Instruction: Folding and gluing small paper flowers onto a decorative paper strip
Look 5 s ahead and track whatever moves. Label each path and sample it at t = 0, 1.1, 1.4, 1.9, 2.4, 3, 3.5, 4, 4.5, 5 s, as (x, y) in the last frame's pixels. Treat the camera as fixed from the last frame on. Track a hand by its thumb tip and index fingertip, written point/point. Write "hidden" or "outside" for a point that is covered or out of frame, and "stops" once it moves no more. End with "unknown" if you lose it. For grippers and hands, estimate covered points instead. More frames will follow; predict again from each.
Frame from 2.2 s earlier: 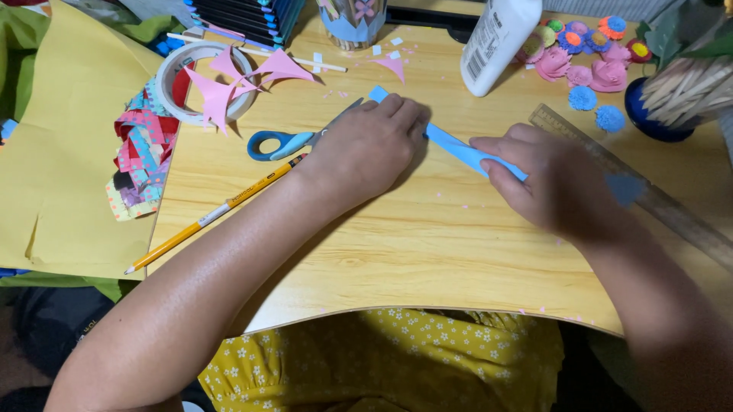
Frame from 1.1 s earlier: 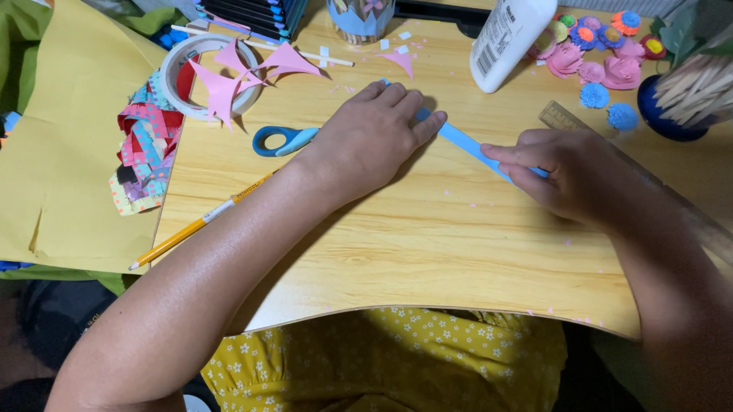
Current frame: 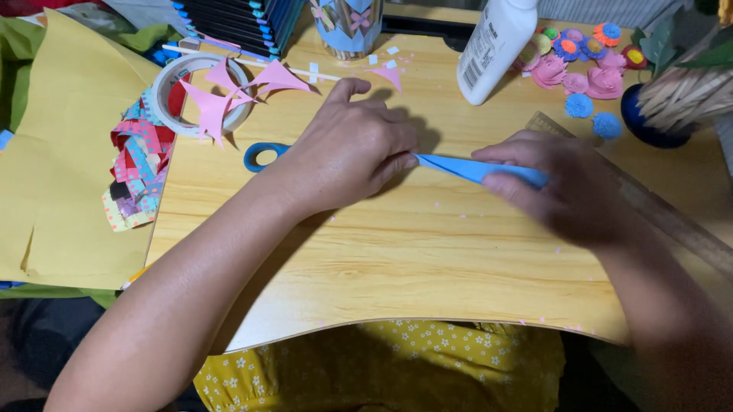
long light blue paper strip: (460, 168) (447, 184) (448, 176) (448, 175) (442, 169) (443, 176) (440, 192) (435, 169) (436, 124) (485, 108)
left hand: (412, 162)/(422, 144) (436, 177)/(426, 167) (419, 169)/(409, 163) (429, 175)/(415, 165) (412, 161)/(393, 164) (410, 165)/(390, 170) (422, 181)/(415, 181) (429, 140)/(449, 93) (431, 141)/(427, 149) (460, 166)/(453, 170)
right hand: (487, 181)/(478, 159) (453, 187)/(461, 192) (468, 187)/(461, 173) (456, 197)/(469, 177) (472, 186)/(481, 185) (475, 185)/(490, 181) (456, 201)/(464, 191) (453, 200)/(439, 183) (446, 197)/(444, 165) (472, 165)/(479, 127)

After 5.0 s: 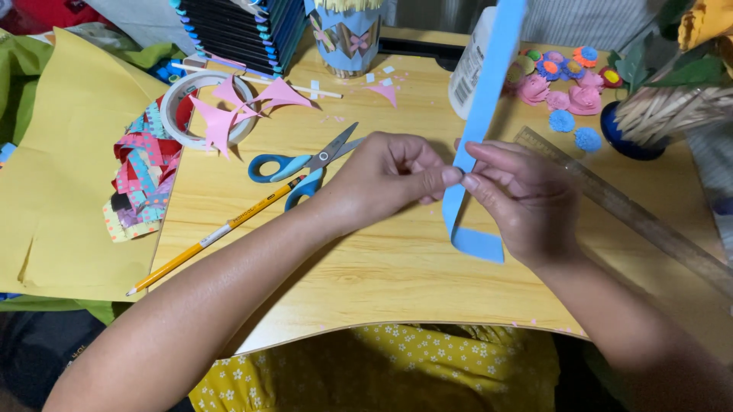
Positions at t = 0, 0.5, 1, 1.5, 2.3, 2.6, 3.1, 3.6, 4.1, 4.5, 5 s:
long light blue paper strip: (478, 124) (494, 110) (502, 112) (501, 114) (513, 118) (513, 116) (508, 111) (515, 111) stops
left hand: (455, 178)/(448, 182) (457, 188)/(462, 182) (468, 196)/(469, 196) (467, 199)/(462, 200) (460, 199)/(456, 205) (461, 201)/(457, 207) (457, 197)/(454, 206) (454, 198)/(452, 203) stops
right hand: (466, 177)/(472, 141) (472, 165)/(486, 129) (478, 163)/(497, 123) (479, 162)/(500, 122) (469, 165)/(479, 135) (467, 166)/(479, 136) (451, 178)/(461, 145) (468, 170)/(479, 133) (461, 175)/(477, 142) (457, 174)/(464, 151) (455, 170)/(464, 147)

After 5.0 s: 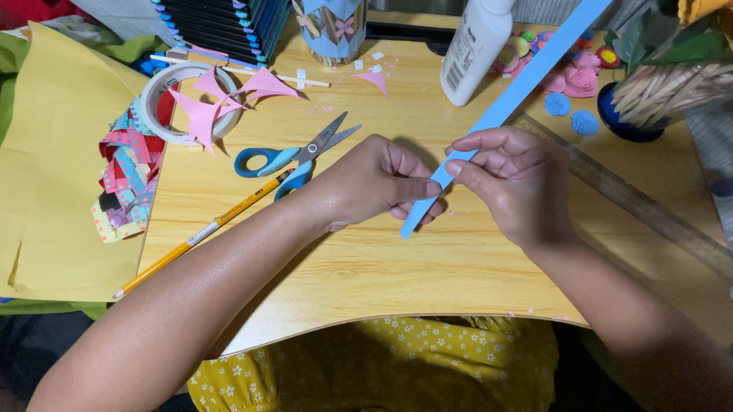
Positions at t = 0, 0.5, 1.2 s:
right hand: (447, 161)/(456, 136) (441, 175)/(444, 158) (450, 161)/(455, 138)

